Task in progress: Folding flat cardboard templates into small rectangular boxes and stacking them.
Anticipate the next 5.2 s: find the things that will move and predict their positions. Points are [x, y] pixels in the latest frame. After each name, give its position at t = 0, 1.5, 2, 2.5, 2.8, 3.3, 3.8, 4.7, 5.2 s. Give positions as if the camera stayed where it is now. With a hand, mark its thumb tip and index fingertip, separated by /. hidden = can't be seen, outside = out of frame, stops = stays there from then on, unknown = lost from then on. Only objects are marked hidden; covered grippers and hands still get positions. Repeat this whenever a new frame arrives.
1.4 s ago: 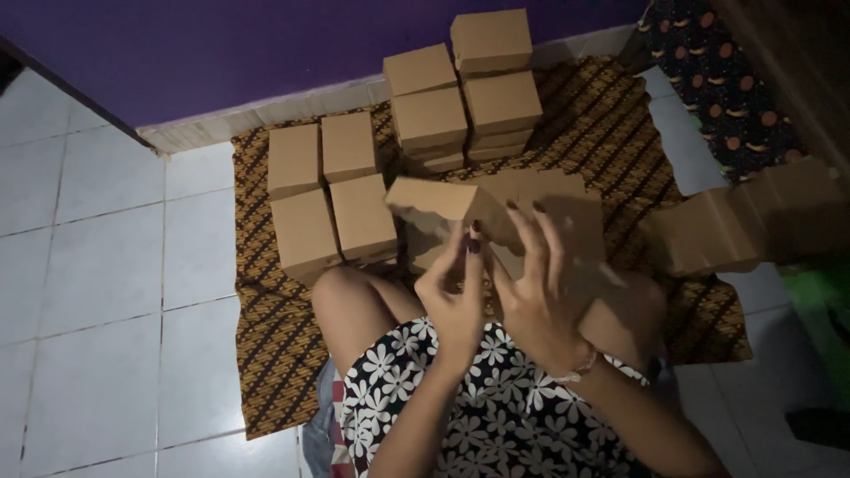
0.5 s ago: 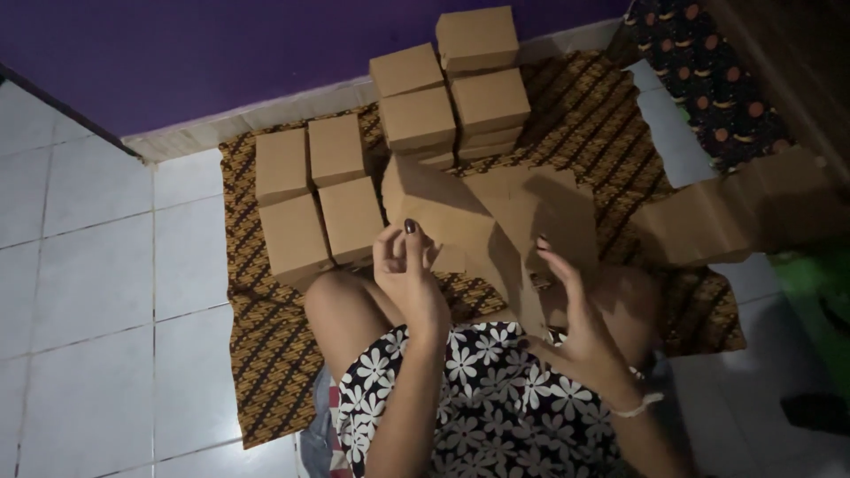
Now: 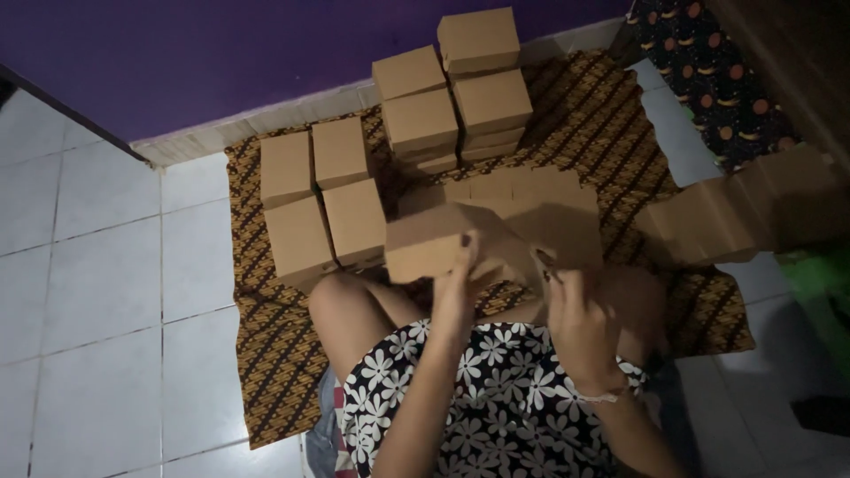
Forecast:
brown cardboard box with scalloped lid: [467, 250] [469, 270] [470, 271] [463, 265] [467, 268] [463, 262] [477, 232] [464, 231] [519, 219]
left hand: [473, 227]/[476, 233] [520, 284]/[515, 276] [520, 291]/[513, 268] [514, 282]/[511, 273] [505, 297]/[513, 281] [504, 251]/[485, 261] [400, 238]/[409, 234] [402, 246]/[432, 224] [466, 238]/[476, 248]
right hand: [556, 280]/[559, 278] [546, 262]/[553, 267] [540, 264]/[544, 272] [543, 268]/[542, 272] [527, 266]/[526, 266] [522, 293]/[502, 271] [652, 245]/[660, 226] [522, 215]/[540, 209] [513, 250]/[514, 246]

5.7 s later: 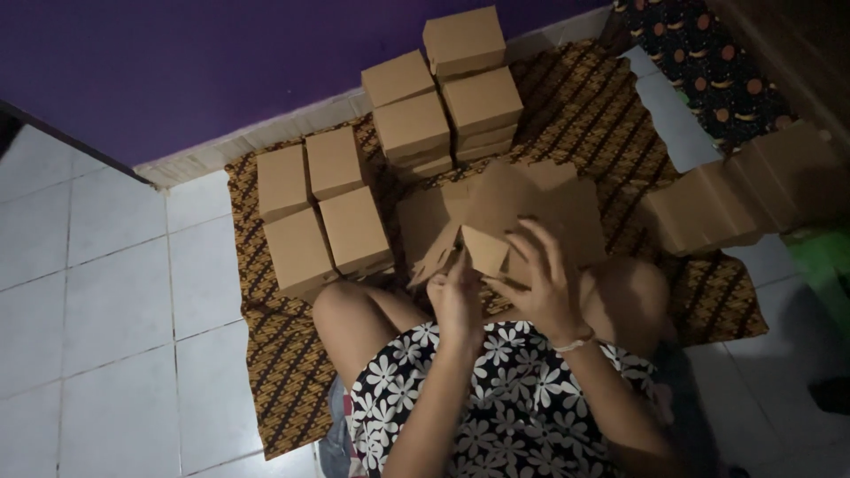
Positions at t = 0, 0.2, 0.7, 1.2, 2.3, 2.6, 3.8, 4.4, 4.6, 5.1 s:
brown cardboard box with scalloped lid: [489, 232] [472, 239] [471, 266] [441, 266] [468, 260] [468, 260] [467, 256] [464, 252] [463, 254] [470, 262]
left hand: [464, 239]/[458, 262] [460, 241]/[435, 241] [463, 266]/[443, 266] [467, 292]/[459, 286] [477, 264]/[486, 259] [478, 267]/[487, 261] [481, 281]/[482, 262] [478, 272]/[479, 257] [469, 266]/[473, 265] [498, 272]/[493, 290]
right hand: [488, 265]/[507, 236] [502, 263]/[513, 242] [518, 248]/[514, 242] [484, 261]/[480, 252] [495, 242]/[502, 243] [497, 245]/[504, 246] [492, 249]/[501, 251] [499, 247]/[501, 249] [504, 259]/[500, 257] [506, 273]/[487, 255]

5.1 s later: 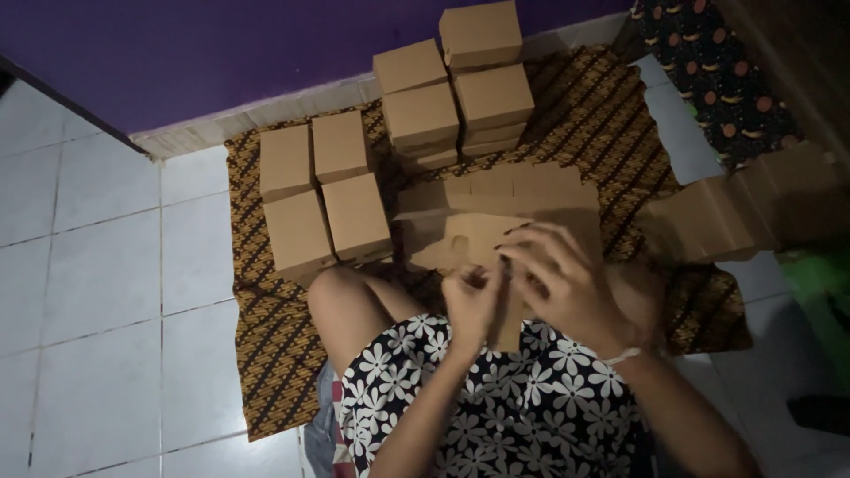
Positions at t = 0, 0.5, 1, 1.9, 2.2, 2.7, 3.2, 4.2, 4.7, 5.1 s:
brown cardboard box with scalloped lid: [481, 255] [488, 252] [506, 260] [500, 261] [498, 262] [497, 259] [500, 262] [494, 257] [494, 258] [489, 240]
left hand: [507, 267]/[501, 285] [533, 283]/[530, 286] [442, 225]/[470, 237] [474, 259]/[474, 243] [505, 274]/[512, 258] [502, 273]/[505, 258] [499, 276]/[510, 267] [495, 271]/[503, 268] [495, 271]/[501, 261] [482, 267]/[482, 254]
right hand: [517, 268]/[501, 248] [508, 261]/[513, 249] [529, 236]/[522, 235] [541, 237]/[536, 233] [535, 246]/[536, 247] [520, 250]/[524, 250] [522, 251]/[525, 252] [514, 263]/[516, 258] [510, 255]/[513, 256] [513, 277]/[496, 265]

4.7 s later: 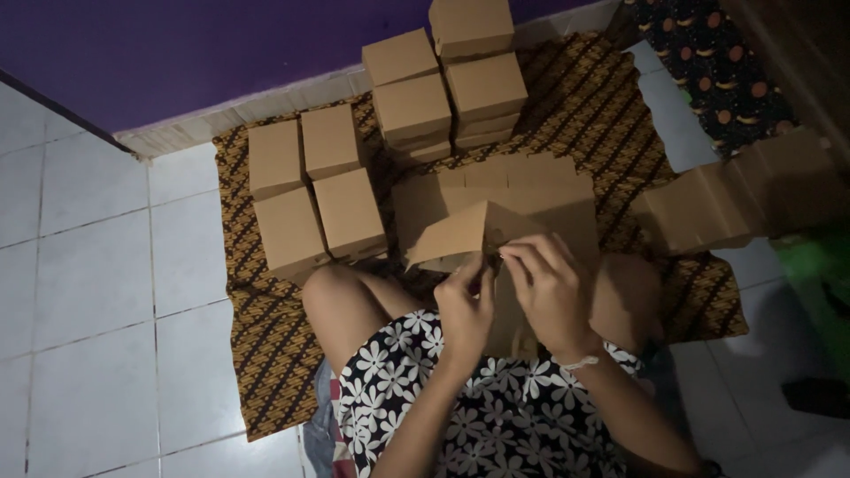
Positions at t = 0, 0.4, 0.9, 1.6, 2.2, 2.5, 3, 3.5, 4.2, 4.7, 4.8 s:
brown cardboard box with scalloped lid: [486, 255] [482, 237] [482, 229] [471, 239] [451, 231] [453, 231] [459, 230] [469, 226] [484, 238] [487, 249] [488, 249]
left hand: [488, 268]/[494, 257] [474, 264]/[474, 251] [510, 288]/[518, 287] [493, 253]/[477, 248] [505, 289]/[504, 270] [501, 288]/[508, 265] [509, 288]/[509, 254] [507, 280]/[512, 287] [519, 267]/[517, 292] [512, 274]/[516, 274] [512, 273]/[517, 271]
right hand: [503, 252]/[506, 252] [506, 273]/[489, 261] [520, 263]/[565, 182] [491, 301]/[530, 247] [496, 265]/[528, 267] [503, 263]/[525, 269] [520, 231]/[530, 251] [524, 217]/[534, 238] [533, 255]/[536, 269] [534, 247]/[535, 255] [531, 250]/[533, 253]

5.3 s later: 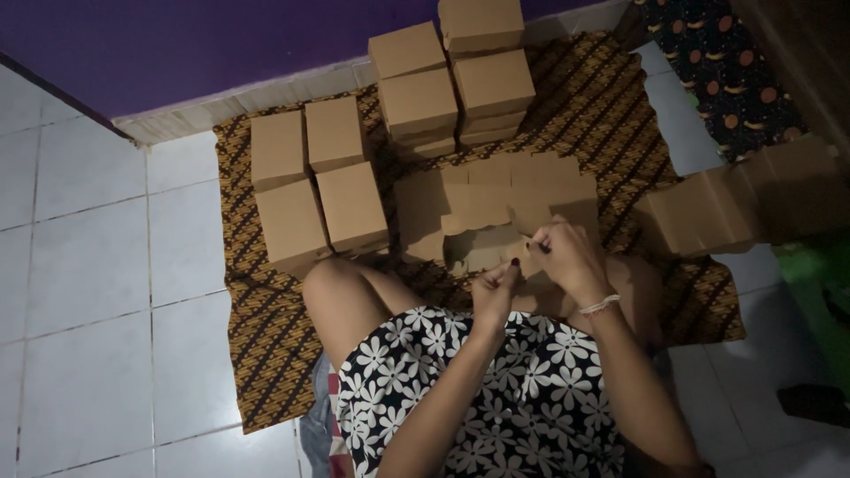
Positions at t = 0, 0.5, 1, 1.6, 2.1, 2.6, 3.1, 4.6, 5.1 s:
brown cardboard box with scalloped lid: [491, 246] [490, 248] [482, 248] [486, 244] [479, 266] [484, 266] [479, 275] [472, 265] [469, 262]
left hand: [516, 267]/[524, 268] [515, 267]/[523, 266] [509, 272]/[515, 272] [505, 262]/[505, 255] [507, 271]/[504, 253] [498, 269]/[497, 250] [499, 271]/[502, 260] [497, 267]/[489, 258] [492, 270]/[488, 260]
right hand: [534, 250]/[534, 250] [529, 253]/[533, 249] [516, 262]/[522, 251] [511, 262]/[517, 264] [514, 258]/[514, 259] [502, 255]/[507, 259] [508, 252]/[512, 251] [493, 258]/[500, 242] [503, 250]/[504, 251]

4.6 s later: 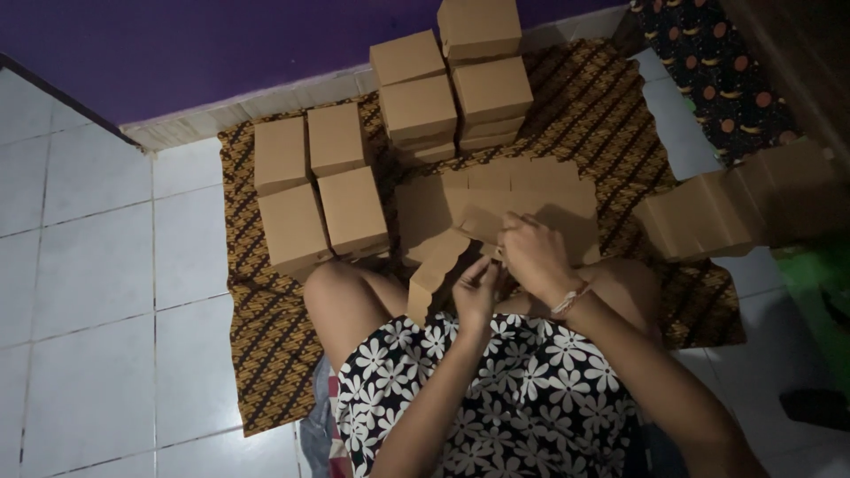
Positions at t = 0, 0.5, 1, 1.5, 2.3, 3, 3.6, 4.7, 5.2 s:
brown cardboard box with scalloped lid: [471, 266] [469, 262] [468, 262] [470, 260] [470, 250] [468, 265] [477, 254] [455, 226] [499, 244]
left hand: [497, 267]/[489, 258] [492, 270]/[488, 260] [494, 271]/[488, 262] [491, 266]/[486, 258] [485, 253]/[484, 250] [485, 250]/[483, 242] [477, 238]/[472, 238] [470, 269]/[414, 271] [453, 272]/[441, 250]
right hand: [493, 258]/[500, 242] [503, 250]/[504, 251] [504, 249]/[512, 255] [501, 249]/[510, 253] [494, 247]/[500, 251] [506, 270]/[494, 246] [499, 277]/[513, 242] [500, 273]/[544, 234] [537, 207]/[554, 150]

